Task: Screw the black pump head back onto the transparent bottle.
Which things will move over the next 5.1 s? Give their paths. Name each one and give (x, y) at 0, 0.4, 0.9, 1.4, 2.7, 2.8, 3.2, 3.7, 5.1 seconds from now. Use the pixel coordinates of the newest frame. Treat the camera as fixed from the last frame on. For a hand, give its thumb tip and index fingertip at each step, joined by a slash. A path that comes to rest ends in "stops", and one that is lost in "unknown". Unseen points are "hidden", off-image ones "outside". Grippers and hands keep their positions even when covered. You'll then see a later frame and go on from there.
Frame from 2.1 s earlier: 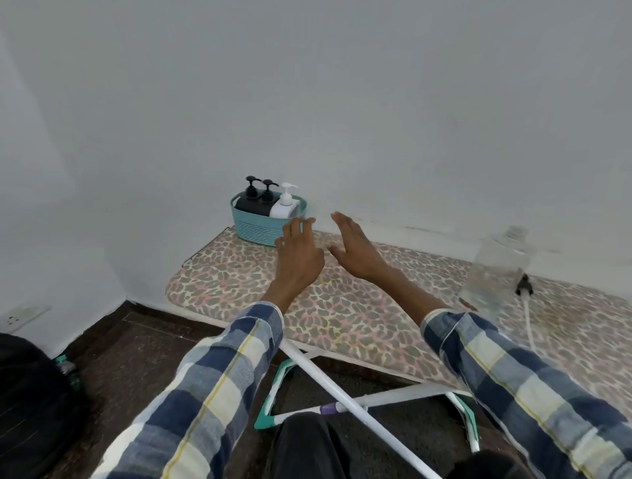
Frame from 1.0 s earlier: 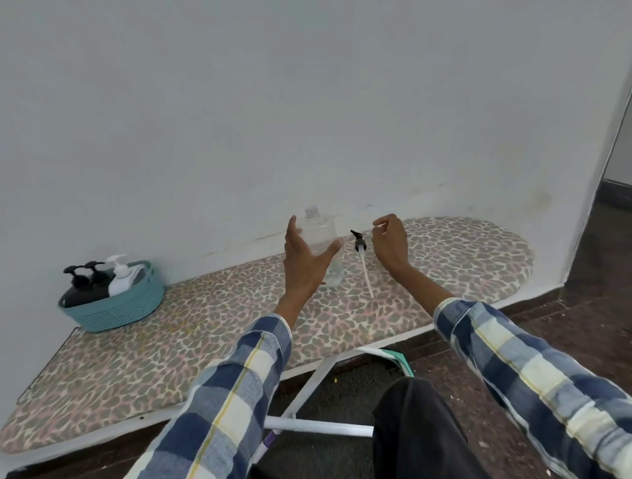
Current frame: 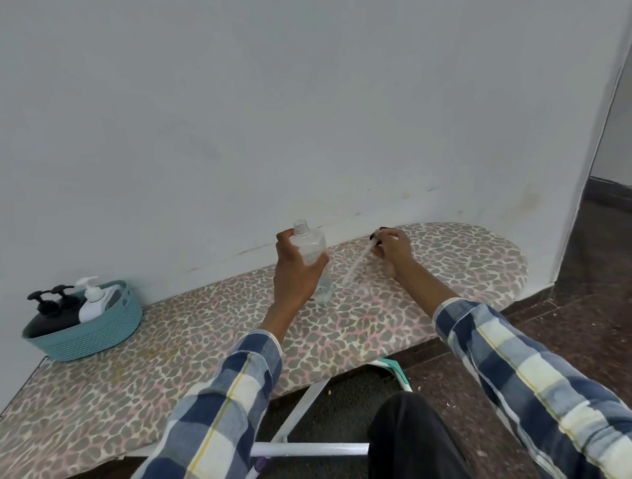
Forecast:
transparent plastic bottle: (312, 261) (282, 275) (276, 282) (280, 284) (246, 302) stops
black pump head with tube: (376, 239) (380, 207) (364, 197) (324, 191) (217, 248) (216, 247) (212, 250) (208, 253) (214, 251)
left hand: (326, 253)/(296, 234) (296, 274)/(274, 244) (288, 291)/(267, 253) (292, 292)/(272, 254) (254, 284)/(214, 267) (254, 283)/(212, 267) (250, 285)/(216, 265) stops
right hand: (375, 238)/(376, 240) (378, 206)/(375, 211) (359, 199)/(372, 199) (317, 206)/(339, 200) (220, 265)/(218, 252) (213, 269)/(219, 254) (216, 261)/(214, 250) (214, 259)/(206, 250) (211, 271)/(220, 254)

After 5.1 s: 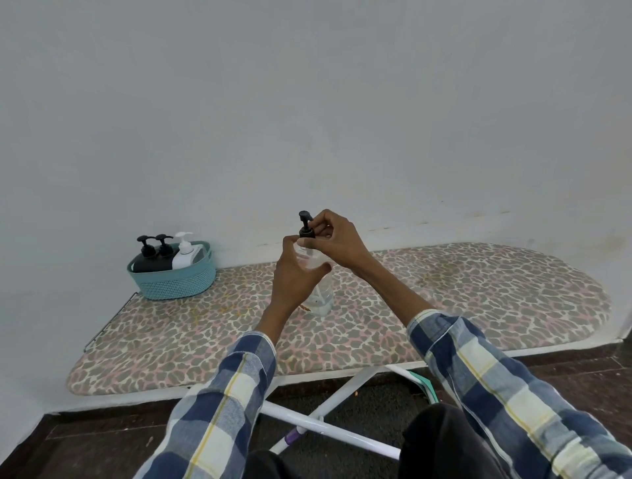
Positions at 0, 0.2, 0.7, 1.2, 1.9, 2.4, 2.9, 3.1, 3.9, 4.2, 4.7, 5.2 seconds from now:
transparent plastic bottle: (315, 279) (312, 280) (313, 280) (312, 281) (312, 279) (313, 280) (314, 279) (313, 280) (311, 279) (310, 278) (308, 276) (379, 249)
black pump head with tube: (306, 226) (299, 228) (301, 229) (301, 229) (303, 227) (303, 230) (304, 231) (303, 231) (300, 231) (299, 230) (304, 228) (384, 206)
left hand: (328, 263)/(303, 240) (325, 262)/(298, 240) (325, 262)/(299, 240) (328, 260)/(298, 240) (330, 260)/(300, 240) (328, 262)/(298, 240) (328, 261)/(299, 240) (328, 262)/(299, 240) (332, 283)/(290, 246) (330, 282)/(288, 246) (278, 278)/(291, 283) (365, 256)/(361, 253)
right hand: (302, 243)/(310, 230) (302, 239)/(301, 227) (307, 240)/(303, 226) (305, 242)/(298, 228) (305, 242)/(302, 227) (299, 216)/(292, 215) (312, 217)/(294, 225) (313, 219)/(293, 226) (299, 242)/(300, 233) (298, 241)/(301, 230) (301, 302)/(325, 265) (372, 269)/(395, 240)

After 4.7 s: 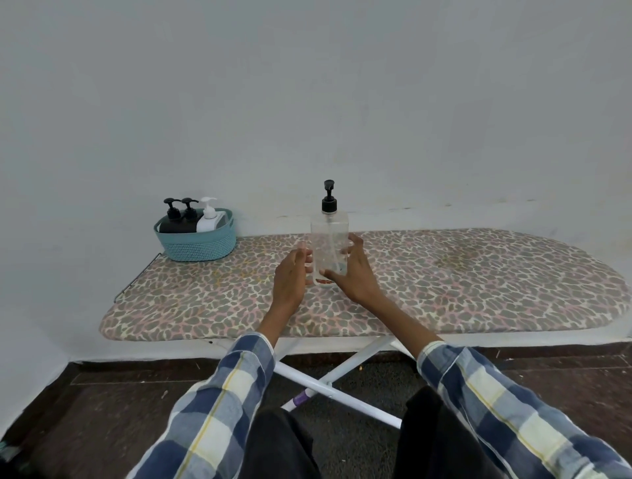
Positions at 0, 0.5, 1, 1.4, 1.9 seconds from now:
transparent plastic bottle: (330, 247) (402, 226) (460, 202) stops
black pump head with tube: (329, 200) (411, 183) (462, 163) (461, 165) (467, 165)
left hand: (301, 246)/(313, 253) (388, 231)/(382, 229) (459, 214)/(449, 206) (462, 223)/(446, 208) (463, 236)/(449, 208)
right hand: (322, 271)/(346, 238) (393, 245)/(418, 218) (473, 227)/(477, 204) (468, 236)/(480, 204) (463, 236)/(475, 214)

